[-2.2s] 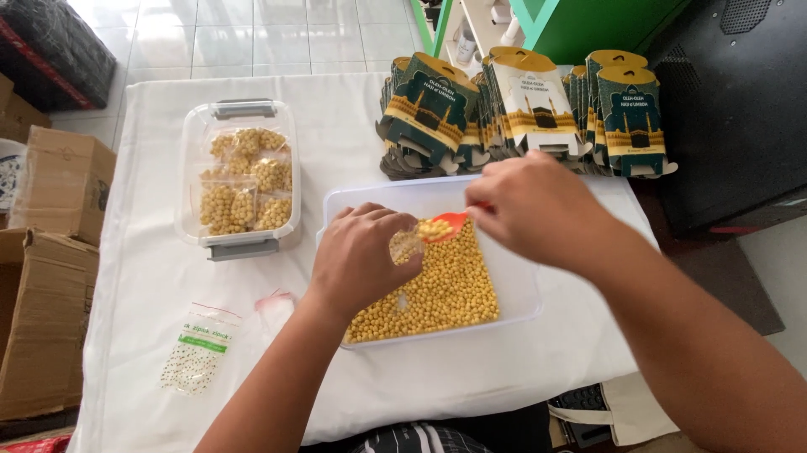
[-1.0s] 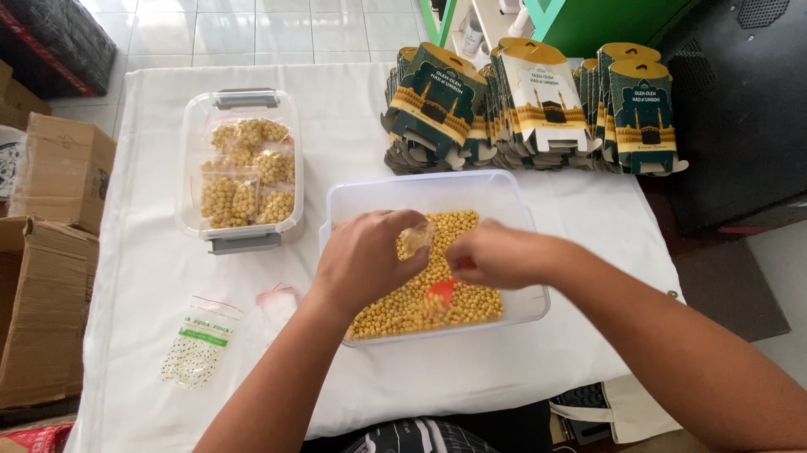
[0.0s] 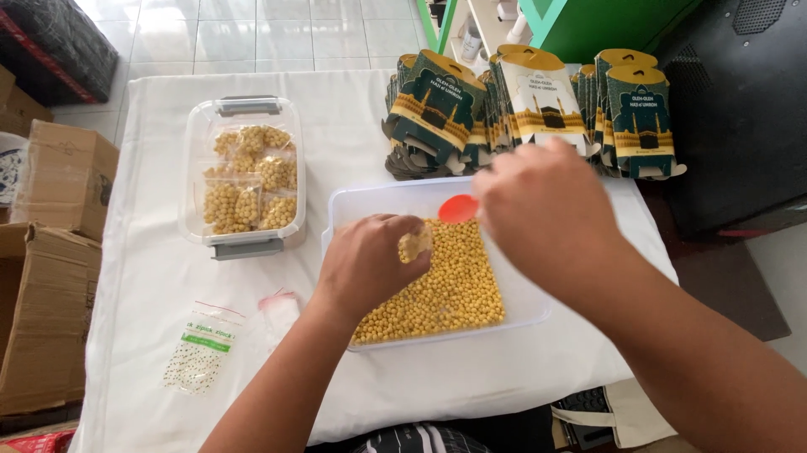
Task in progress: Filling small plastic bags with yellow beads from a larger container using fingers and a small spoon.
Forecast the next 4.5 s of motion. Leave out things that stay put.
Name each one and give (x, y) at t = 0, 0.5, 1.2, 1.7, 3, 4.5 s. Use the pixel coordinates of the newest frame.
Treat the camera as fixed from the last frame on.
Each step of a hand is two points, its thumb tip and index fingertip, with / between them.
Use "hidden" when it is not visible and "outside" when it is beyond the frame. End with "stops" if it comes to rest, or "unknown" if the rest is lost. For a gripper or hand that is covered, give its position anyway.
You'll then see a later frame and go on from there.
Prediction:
small red plastic spoon: (464, 208) (429, 300) (481, 229) (456, 219) (440, 295) (440, 295)
small clear zip bag: (414, 243) (414, 236) (417, 248) (414, 243) (430, 236) (434, 246)
left hand: (426, 254)/(419, 227) (431, 246)/(422, 216) (432, 260)/(422, 239) (427, 253)/(420, 231) (421, 216)/(423, 208) (429, 226)/(428, 225)
right hand: (482, 198)/(503, 214) (448, 286)/(455, 288) (496, 216)/(498, 222) (482, 210)/(498, 227) (446, 219)/(446, 220) (446, 224)/(448, 229)

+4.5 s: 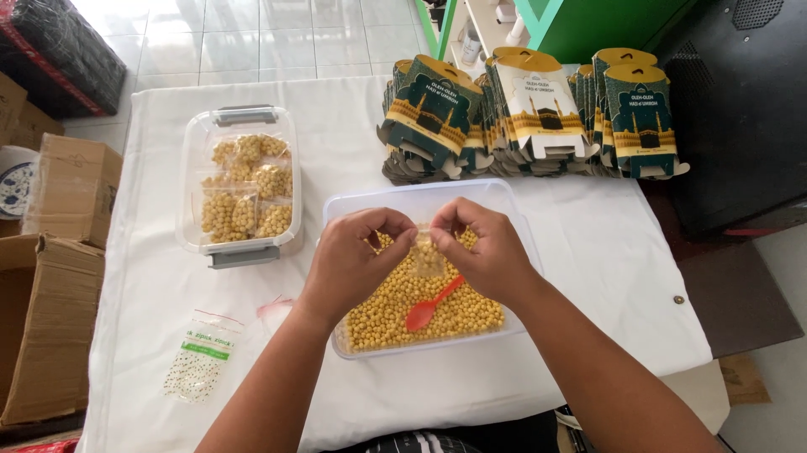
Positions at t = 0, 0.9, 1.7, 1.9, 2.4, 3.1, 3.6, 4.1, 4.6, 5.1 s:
small clear zip bag: (425, 253) (416, 243) (233, 209) stops
left hand: (414, 234)/(414, 233) (404, 223)/(404, 225) (226, 190)/(222, 189) (257, 322)/(251, 324) (249, 380)/(245, 369) (419, 222)/(420, 220) (413, 236)/(415, 240) (427, 236)/(426, 233) (417, 233)/(422, 235) (425, 250)/(414, 254)
right hand: (432, 232)/(436, 237) (430, 228)/(437, 235) (426, 235)/(440, 236) (426, 240)/(440, 242) (432, 243)/(445, 251) (429, 231)/(432, 220) (425, 244)/(432, 253) (421, 236)/(432, 249) (426, 235)/(432, 248) (433, 242)/(447, 251)

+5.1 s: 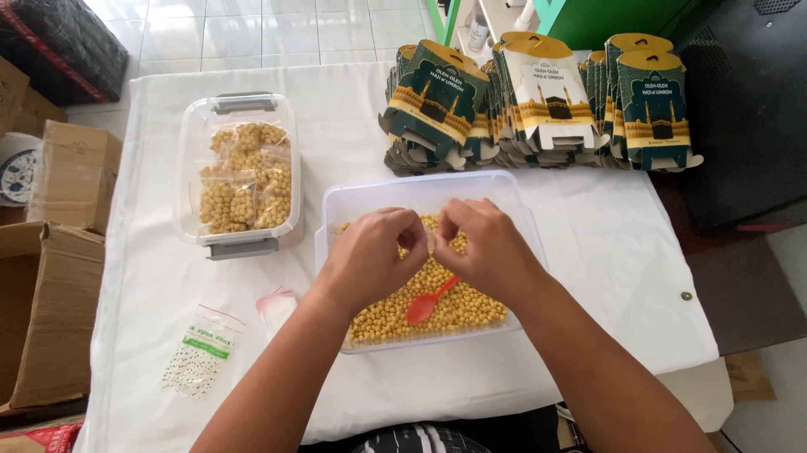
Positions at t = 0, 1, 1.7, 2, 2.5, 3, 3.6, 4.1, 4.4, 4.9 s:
small red plastic spoon: (434, 298) (434, 298) (428, 303) (417, 302) (398, 315) (477, 237) (464, 188) (426, 291) (436, 293) (488, 212)
small clear zip bag: (427, 239) (430, 246) (399, 214) (400, 210) (394, 214) (405, 225) (403, 224) (406, 213) (403, 219) (413, 232)
left hand: (427, 245)/(415, 249) (447, 257)/(442, 218) (420, 213)/(410, 191) (428, 224)/(411, 188) (418, 221)/(411, 187) (427, 236)/(421, 199) (425, 235)/(416, 193) (426, 224)/(417, 187) (423, 225)/(417, 188) (428, 245)/(427, 191)
right hand: (435, 237)/(449, 246) (430, 227)/(450, 243) (445, 281)/(443, 283) (441, 288)/(444, 298) (416, 299)/(412, 299) (497, 220)/(489, 232) (496, 182)/(509, 197) (442, 272)/(444, 278) (459, 285)/(451, 287) (511, 195)/(509, 201)

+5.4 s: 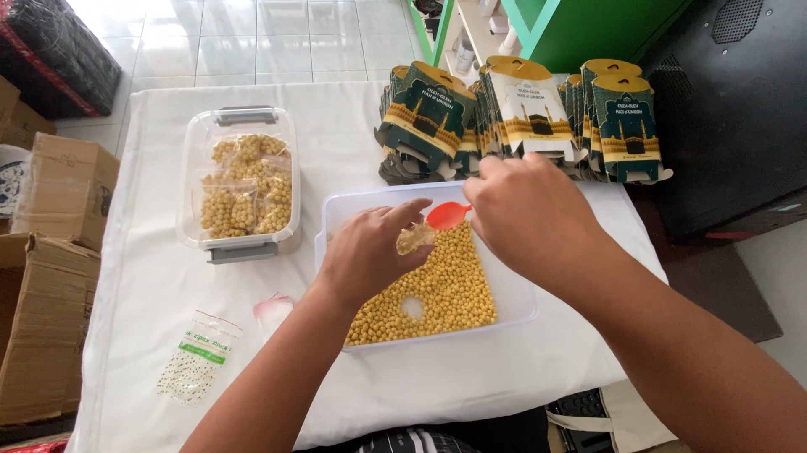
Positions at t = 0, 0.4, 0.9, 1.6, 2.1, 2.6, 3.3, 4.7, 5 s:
small red plastic spoon: (454, 213) (449, 270) (444, 299) (462, 211) (443, 274) (422, 290) stops
small clear zip bag: (414, 237) (406, 211) (401, 219) (416, 233) (408, 223) (424, 219) (427, 224) (431, 239) (423, 229)
left hand: (427, 250)/(428, 202) (425, 224)/(414, 175) (421, 225)/(412, 177) (428, 246)/(428, 195) (426, 227)/(417, 188) (419, 210)/(407, 175) (414, 209)/(414, 206) (429, 223)/(425, 223) (413, 208)/(412, 211)
right hand: (478, 196)/(486, 206) (470, 247)/(474, 257) (458, 285)/(461, 289) (483, 197)/(490, 208) (464, 254)/(463, 265) (417, 239)/(424, 239) (441, 204)/(442, 208) (429, 221)/(432, 225) (434, 212)/(438, 219)

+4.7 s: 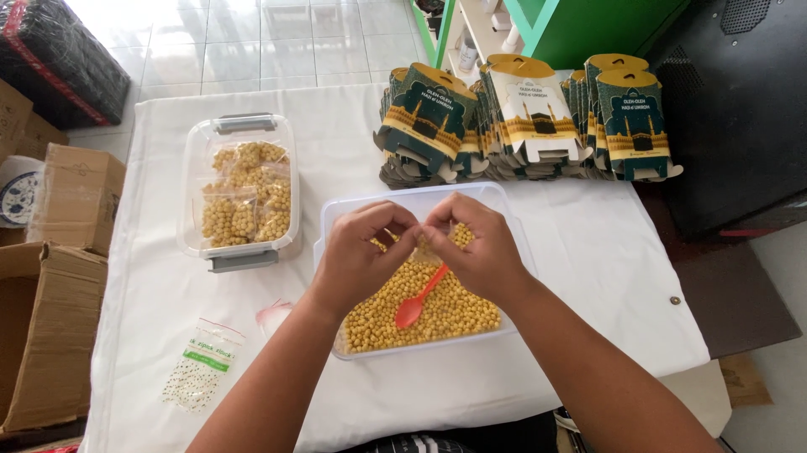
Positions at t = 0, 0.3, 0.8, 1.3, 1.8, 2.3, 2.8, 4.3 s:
small clear zip bag: (425, 247) (416, 238) (249, 164) hidden hidden hidden hidden hidden
small clear zip bag: hidden hidden hidden hidden (272, 349) (269, 358) (278, 365) (418, 241)
left hand: (422, 231)/(418, 231) (405, 216)/(404, 220) (229, 132)/(230, 133) (244, 276)/(245, 284) (273, 375)/(272, 374) (265, 379)/(257, 390) (284, 390)/(270, 390) (406, 240)/(407, 234)
right hand: (422, 229)/(426, 232) (426, 220)/(432, 227) (414, 233)/(430, 231) (416, 243)/(430, 238) (417, 251)/(428, 251) (415, 253)/(426, 255) (411, 260)/(424, 263) (422, 229)/(423, 233)

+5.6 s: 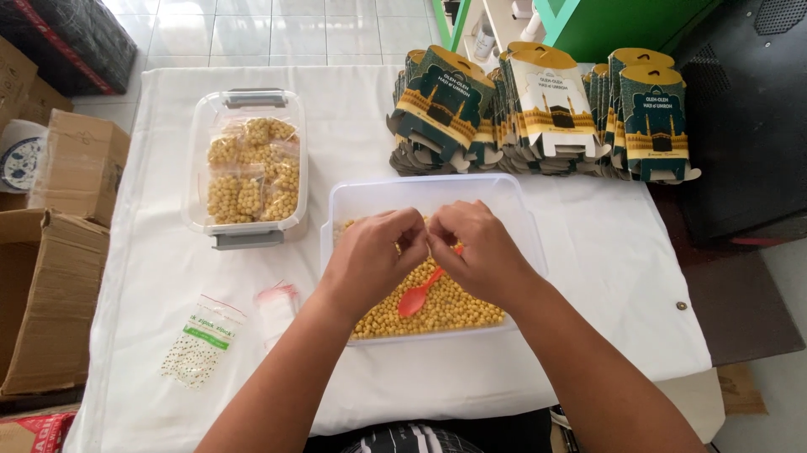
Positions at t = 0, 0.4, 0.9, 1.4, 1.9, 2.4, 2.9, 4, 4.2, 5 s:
small red plastic spoon: (426, 287) (426, 287) (426, 287) (426, 287) (426, 287) (426, 287) (426, 287) (421, 291) (408, 292) (439, 281)
small clear zip bag: (426, 235) (428, 238) (424, 237) (422, 235) (429, 239) (425, 242) (415, 229) (413, 214) (411, 215) (403, 225)
left hand: (426, 242)/(415, 244) (424, 243)/(417, 247) (432, 253)/(444, 206) (442, 246)/(431, 209) (434, 246)/(437, 216) (439, 255)/(439, 223) (433, 233)/(424, 206) (425, 231)/(412, 193) (428, 230)/(410, 193) (422, 233)/(414, 206)
right hand: (423, 234)/(439, 251) (427, 238)/(436, 235) (432, 226)/(438, 238) (428, 224)/(435, 228) (428, 229)/(443, 241) (432, 228)/(445, 236) (421, 229)/(432, 227) (442, 277)/(433, 278) (428, 287)/(425, 287) (459, 274)/(452, 275)

